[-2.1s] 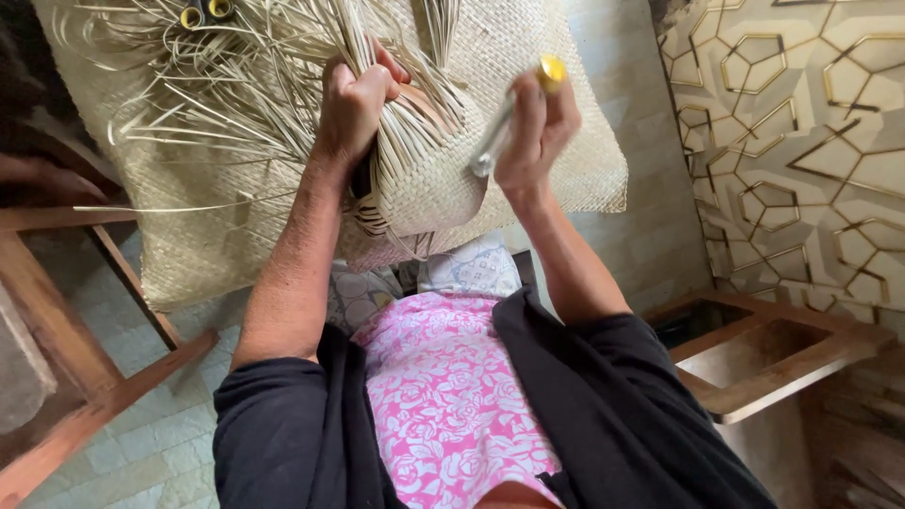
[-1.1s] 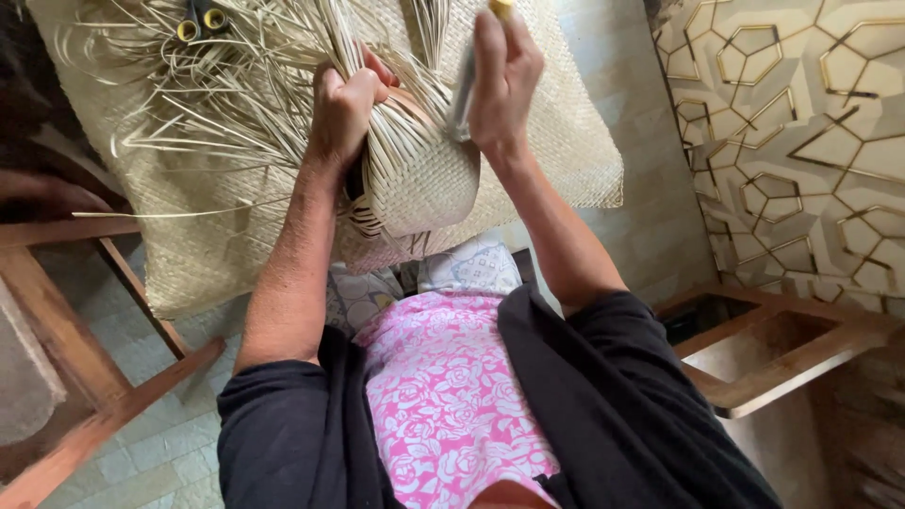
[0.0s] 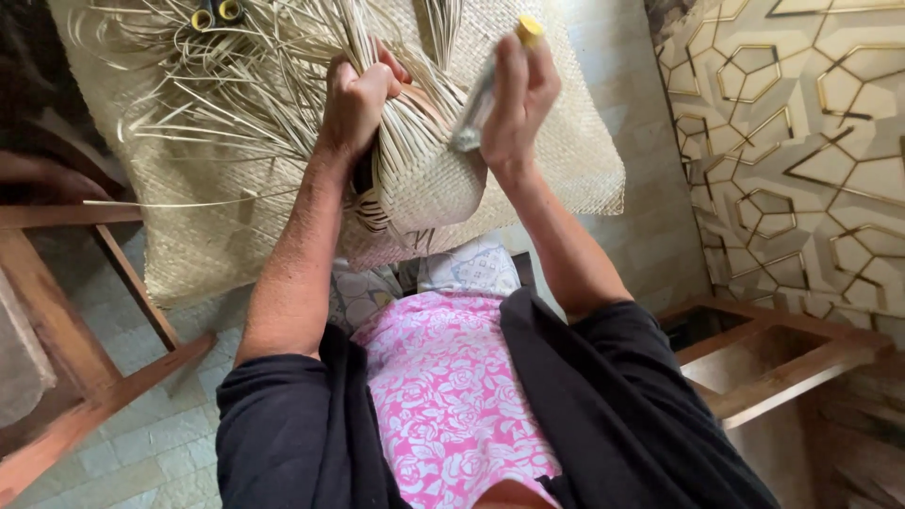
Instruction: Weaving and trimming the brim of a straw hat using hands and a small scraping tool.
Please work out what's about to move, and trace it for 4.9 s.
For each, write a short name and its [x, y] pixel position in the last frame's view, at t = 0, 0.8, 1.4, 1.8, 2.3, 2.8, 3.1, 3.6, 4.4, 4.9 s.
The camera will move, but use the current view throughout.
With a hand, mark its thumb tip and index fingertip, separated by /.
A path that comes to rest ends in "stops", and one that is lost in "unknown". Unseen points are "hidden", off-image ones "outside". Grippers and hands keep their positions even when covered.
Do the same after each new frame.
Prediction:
clear glass bottle with yellow cap: [491, 91] [485, 123] [469, 105] [490, 153] [477, 210] [476, 216] [458, 140] [450, 133] [451, 230] [462, 225]
right hand: [508, 48]/[492, 60] [495, 81]/[487, 106] [482, 64]/[468, 83] [502, 116]/[495, 124] [488, 224]/[479, 195] [490, 220]/[495, 182] [474, 104]/[455, 112] [467, 95]/[454, 101] [454, 249]/[453, 205] [470, 242]/[465, 207]

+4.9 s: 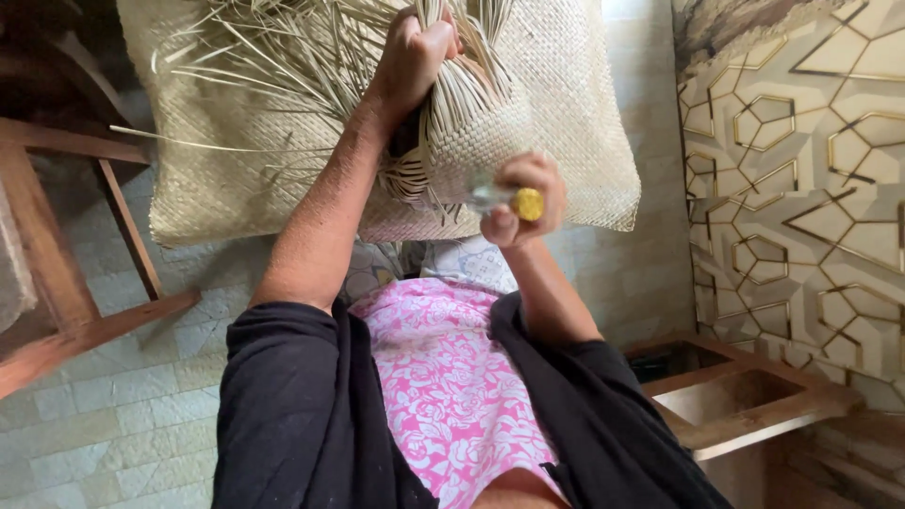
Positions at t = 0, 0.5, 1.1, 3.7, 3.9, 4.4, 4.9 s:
clear glass bottle with yellow cap: [499, 198] [497, 208] [493, 146] [522, 121] [544, 171] [538, 155] [534, 145]
right hand: [506, 214]/[502, 183] [500, 220]/[500, 186] [504, 126]/[493, 123] [549, 95]/[526, 94] [557, 166]/[549, 149] [542, 151]/[538, 123] [552, 130]/[536, 123]

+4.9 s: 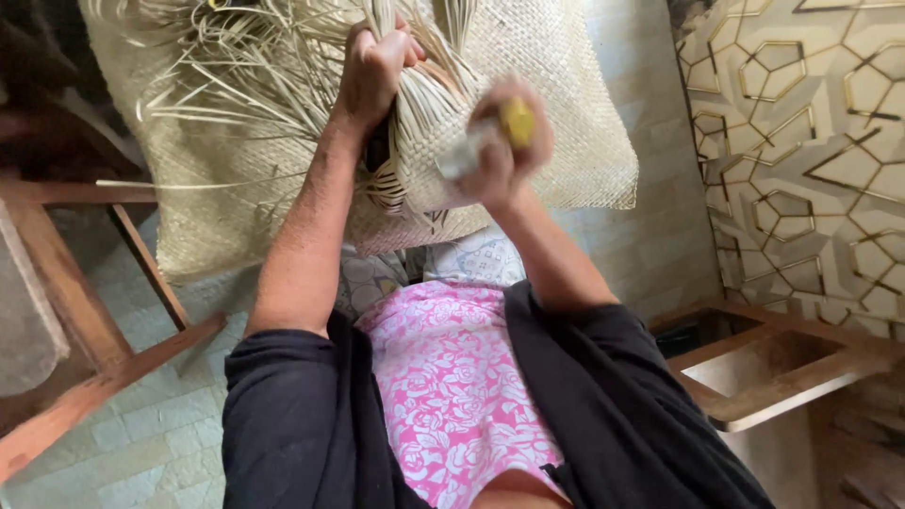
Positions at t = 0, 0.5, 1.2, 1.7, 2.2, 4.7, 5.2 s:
clear glass bottle with yellow cap: [479, 144] [488, 139] [517, 169] [530, 154] [531, 132] [504, 184] [491, 190]
left hand: [403, 41]/[409, 67] [403, 46]/[408, 62] [402, 41]/[406, 68] [403, 35]/[406, 72] [403, 42]/[409, 68] [346, 78]/[352, 83] unknown
right hand: [491, 128]/[481, 121] [503, 120]/[488, 122] [531, 157]/[513, 146] [548, 137]/[523, 133] [552, 107]/[524, 104] [514, 188]/[499, 163] [504, 199]/[494, 167]

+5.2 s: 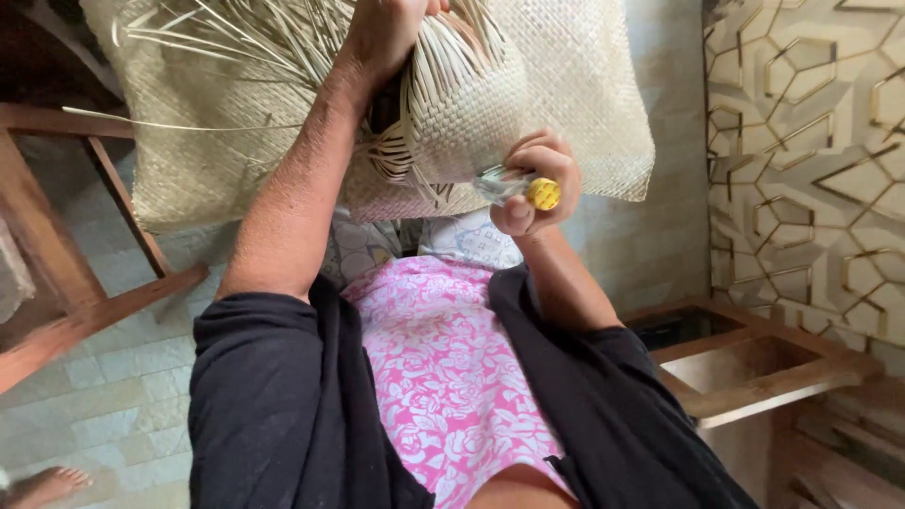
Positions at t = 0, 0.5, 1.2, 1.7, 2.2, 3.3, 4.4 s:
partly woven straw hat: [462, 109] [461, 103] hidden hidden hidden [448, 84] [434, 85]
clear glass bottle with yellow cap: [509, 187] [495, 176] [459, 114] [511, 171] [520, 157] [476, 121] [453, 97]
right hand: [523, 199]/[514, 160] [507, 184]/[500, 146] [486, 99]/[467, 82] [546, 128]/[512, 142] [546, 107]/[519, 122] [486, 103]/[516, 95] [474, 76]/[463, 80]

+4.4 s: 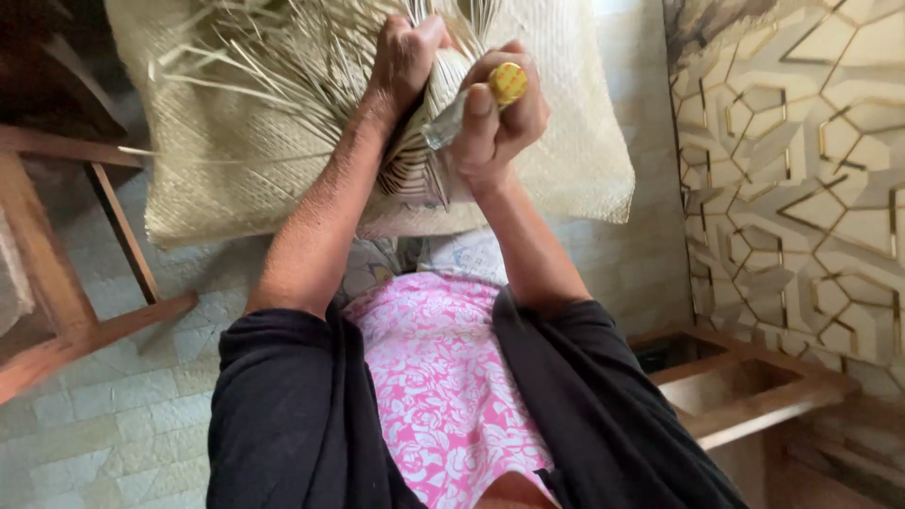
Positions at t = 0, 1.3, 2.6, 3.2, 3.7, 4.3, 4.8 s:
partly woven straw hat: [436, 113] [461, 120] [439, 104] [451, 121] stops
clear glass bottle with yellow cap: [464, 113] [469, 201] [481, 104] [488, 166] [490, 136] [506, 166] [515, 138]
right hand: [484, 94]/[472, 99] [476, 200]/[476, 173] [504, 86]/[483, 88] [505, 154]/[492, 147] [513, 109]/[490, 110] [527, 150]/[509, 142] [534, 110]/[516, 108]

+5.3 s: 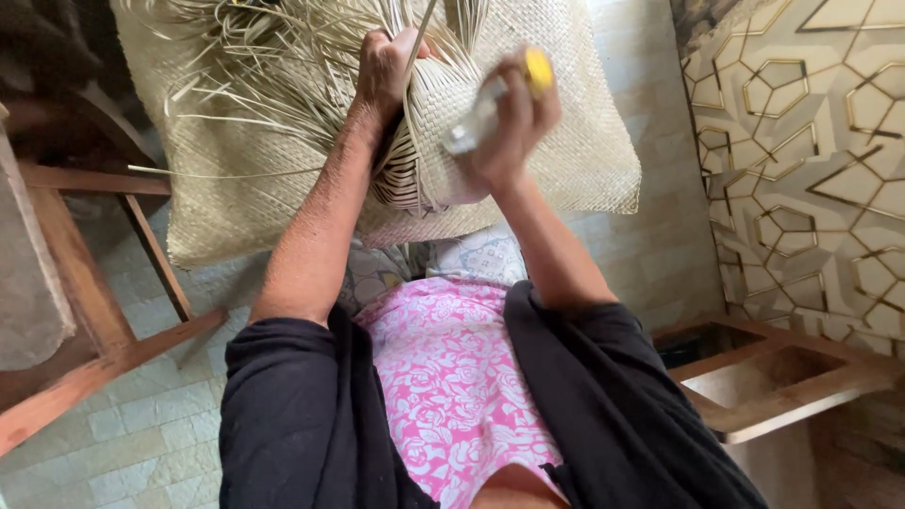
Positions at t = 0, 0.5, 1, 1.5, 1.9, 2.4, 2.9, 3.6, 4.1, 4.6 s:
clear glass bottle with yellow cap: [486, 109] [473, 93] [464, 67] [461, 60] [496, 109] [489, 114] [498, 105] [477, 44] [465, 36] [482, 29]
right hand: [505, 79]/[487, 77] [500, 65]/[475, 69] [489, 30]/[469, 45] [483, 22]/[465, 38] [519, 72]/[497, 77] [511, 75]/[494, 83] [512, 59]/[493, 75] outside/[493, 27] outside/[489, 15] outside/[497, 16]

